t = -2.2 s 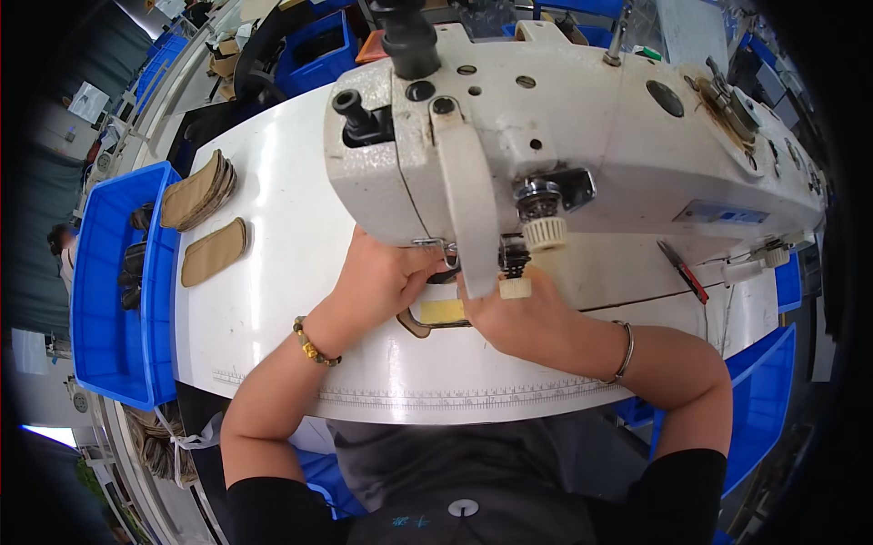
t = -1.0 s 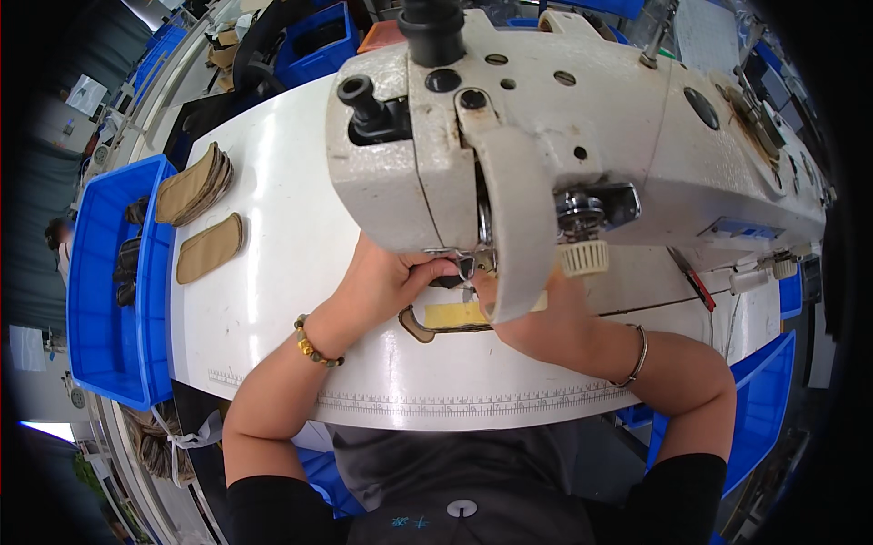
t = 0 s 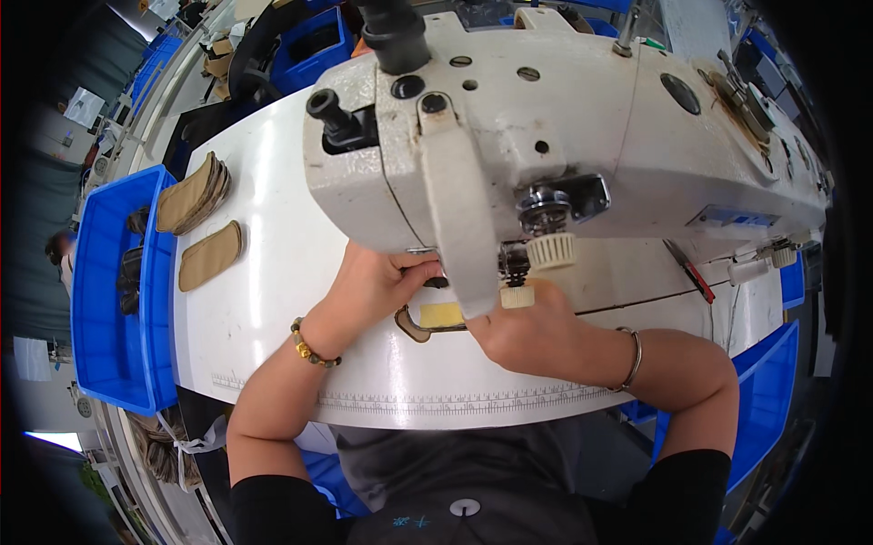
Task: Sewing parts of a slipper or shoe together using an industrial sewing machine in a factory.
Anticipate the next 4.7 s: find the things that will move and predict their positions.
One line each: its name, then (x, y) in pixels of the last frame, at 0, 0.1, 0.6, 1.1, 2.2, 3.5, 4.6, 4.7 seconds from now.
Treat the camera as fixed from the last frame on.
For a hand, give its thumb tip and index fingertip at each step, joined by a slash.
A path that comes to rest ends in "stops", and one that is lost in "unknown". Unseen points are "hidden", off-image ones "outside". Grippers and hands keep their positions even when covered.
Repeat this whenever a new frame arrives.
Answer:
dark plaid zip pouch with tan lining: (436, 281) (434, 280) hidden hidden (426, 274) (430, 280) (430, 276) (377, 274)
left hand: (437, 270)/(434, 250) (435, 272)/(434, 251) (430, 276)/(442, 257) (409, 269)/(412, 237) (416, 259)/(412, 233) (428, 264)/(417, 233) (404, 284)/(413, 274) (409, 290)/(417, 279)
right hand: (488, 319)/(490, 313) (488, 320)/(497, 322) (485, 315)/(491, 312) (483, 320)/(493, 321) (464, 328)/(469, 321) (469, 322)/(470, 309) (471, 307)/(478, 300) (472, 291)/(484, 288)

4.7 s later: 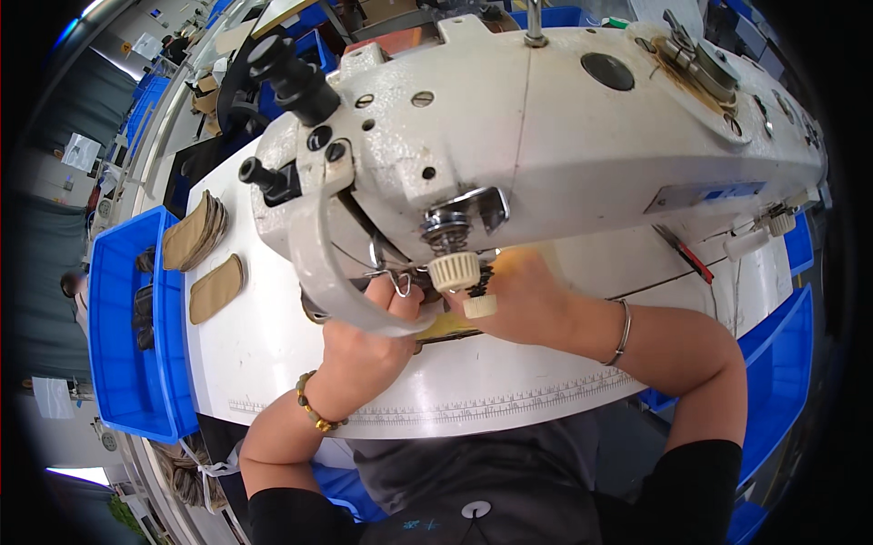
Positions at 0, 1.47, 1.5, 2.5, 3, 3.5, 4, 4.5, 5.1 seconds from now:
dark plaid zip pouch with tan lining: (368, 293) (335, 285) (335, 285) (337, 280) (342, 285) (341, 290) (334, 297) (330, 313) (400, 328)
left hand: (400, 306)/(405, 294) (423, 310)/(421, 294) (422, 311)/(420, 295) (421, 304)/(424, 295) (416, 326)/(439, 296) (429, 310)/(437, 292) (425, 303)/(430, 292) (428, 300)/(430, 287) (425, 301)/(416, 294)
right hand: (463, 299)/(475, 295) (468, 300)/(478, 298) (468, 300)/(479, 298) (481, 320)/(451, 289) (477, 328)/(481, 321) (482, 327)/(483, 323) (472, 330)/(477, 323) (473, 322)/(482, 318) (471, 308)/(478, 302)

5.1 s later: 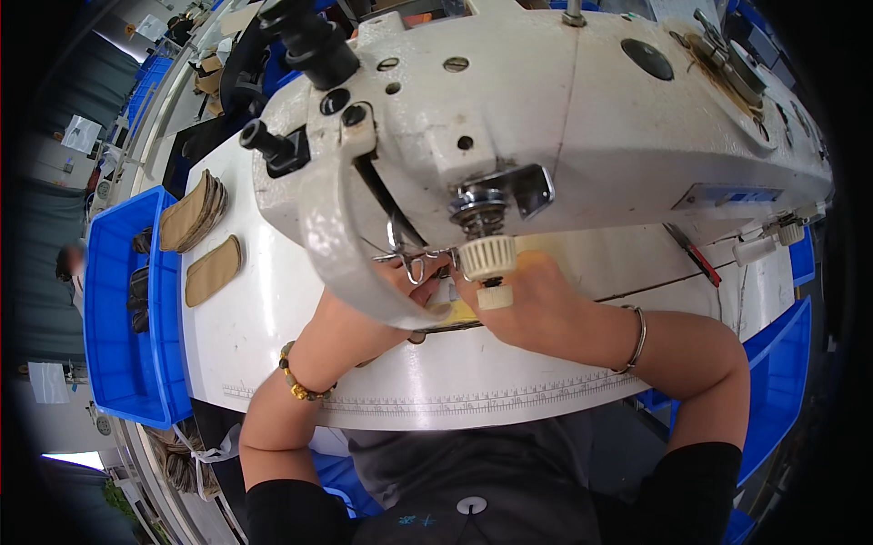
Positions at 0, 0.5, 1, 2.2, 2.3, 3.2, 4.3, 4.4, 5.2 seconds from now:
dark plaid zip pouch with tan lining: (402, 316) (384, 331) (405, 340) (422, 341) (422, 340) (445, 336) (426, 334) (426, 331) (441, 331)
left hand: (429, 288)/(420, 281) (416, 262)/(406, 246) (413, 288)/(422, 269) (422, 292)/(433, 276) (423, 291)/(435, 272) (423, 328)/(428, 325) (442, 320)/(446, 306) (440, 314)/(440, 302) (431, 353)/(457, 326)
right hand: (476, 297)/(483, 292) (479, 295)/(485, 286) (475, 312)/(487, 310) (482, 311)/(487, 308) (480, 309)/(486, 306) (474, 332)/(479, 325) (470, 346)/(481, 343) (468, 370)/(478, 361) (487, 395)/(497, 389)

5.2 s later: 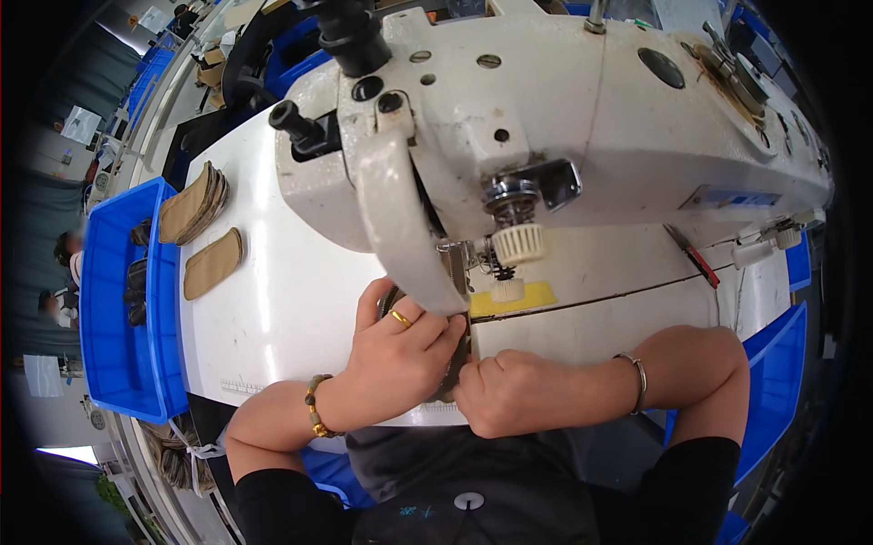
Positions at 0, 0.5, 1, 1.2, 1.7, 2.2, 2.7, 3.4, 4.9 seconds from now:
dark plaid zip pouch with tan lining: (445, 327) (445, 323) (442, 288) (439, 281) (439, 280) (444, 275) (431, 312) (435, 273) (438, 277)
left hand: (434, 349)/(461, 322) (445, 336)/(464, 307) (435, 319)/(448, 302) (433, 325)/(455, 304) (433, 324)/(454, 305) (440, 324)/(460, 307) (435, 276)/(442, 264) (421, 317)/(439, 297) (416, 275)/(435, 263)
right hand: (489, 392)/(499, 386) (486, 371)/(497, 373) (487, 349)/(495, 345) (490, 369)/(492, 351) (481, 370)/(480, 346) (483, 364)/(480, 341) (479, 325)/(489, 324) (479, 347)/(470, 326) (473, 321)/(476, 317)

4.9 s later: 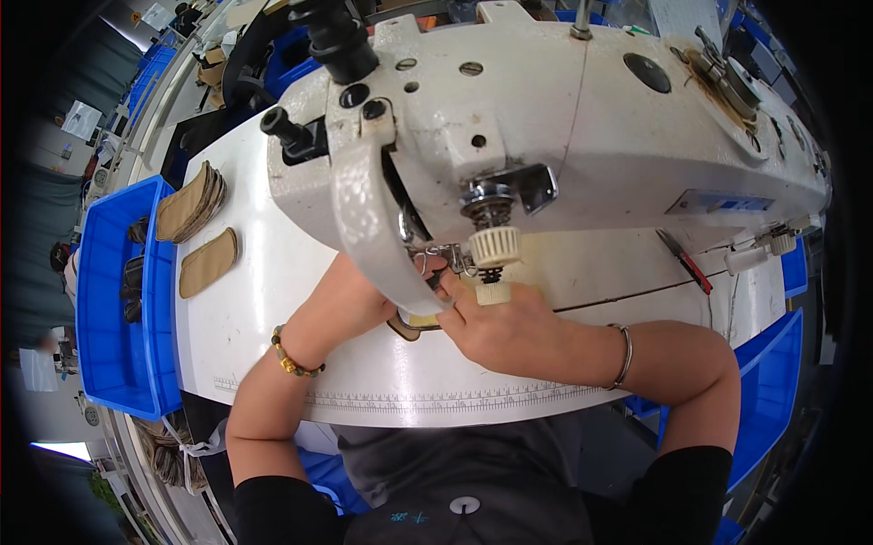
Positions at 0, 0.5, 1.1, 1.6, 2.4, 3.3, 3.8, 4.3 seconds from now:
dark plaid zip pouch with tan lining: (431, 279) (347, 252) (336, 252) (335, 245) (339, 245) (371, 263) (336, 256) (325, 267)
left hand: (409, 277)/(428, 265) (420, 276)/(433, 267) (431, 297)/(432, 274) (406, 283)/(415, 263) (413, 299)/(435, 274) (413, 280)/(410, 268) (413, 285)/(427, 269) (419, 294)/(433, 272)
right hand: (465, 324)/(467, 320) (467, 318)/(468, 314) (482, 285)/(463, 272) (484, 288)/(488, 286) (488, 319)/(495, 314) (479, 281)/(490, 286) (473, 313)/(482, 312) (473, 321)/(482, 320)

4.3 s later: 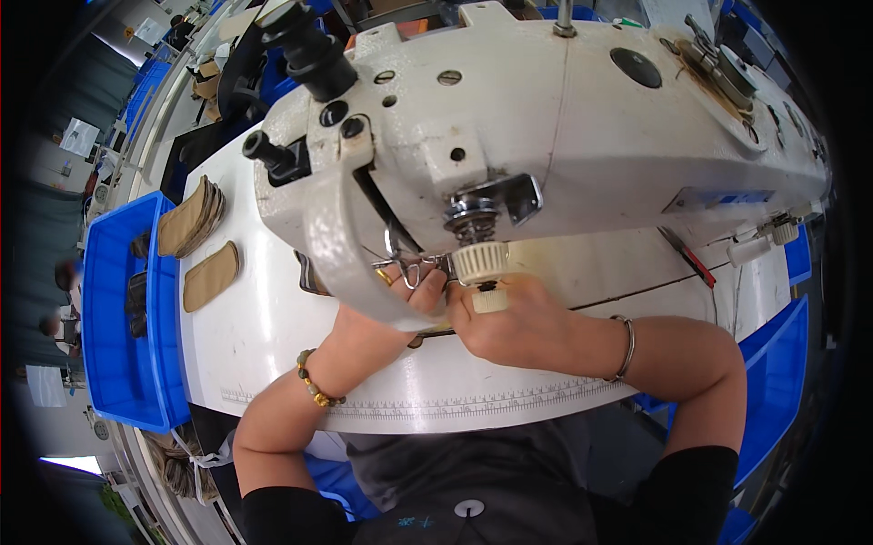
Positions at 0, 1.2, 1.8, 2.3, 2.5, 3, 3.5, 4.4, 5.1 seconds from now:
dark plaid zip pouch with tan lining: (325, 278) (437, 365) hidden hidden hidden hidden hidden hidden hidden
thin stack of tan fabric pieces: (211, 277) (211, 277) (211, 277) (212, 277) (220, 270) (259, 286) (235, 287) stops
dark plaid zip pouch with tan lining: hidden hidden hidden (138, 258) (138, 258) (138, 258) (138, 258) (171, 255) (161, 289)
left hand: (419, 301)/(432, 279) (481, 417)/(502, 407) (377, 380)/(370, 368) (228, 272)/(225, 267) (241, 265)/(234, 263) (241, 262)/(227, 244) (151, 280)/(165, 295) (182, 263)/(173, 246) (169, 308)/(158, 302)
right hand: (474, 326)/(484, 325) (488, 374)/(487, 377) (715, 388)/(738, 381) (712, 363)/(721, 361) (722, 349)/(729, 338) (319, 355)/(291, 304) (293, 351)/(275, 293) (298, 362)/(281, 303) (294, 355)/(277, 298)

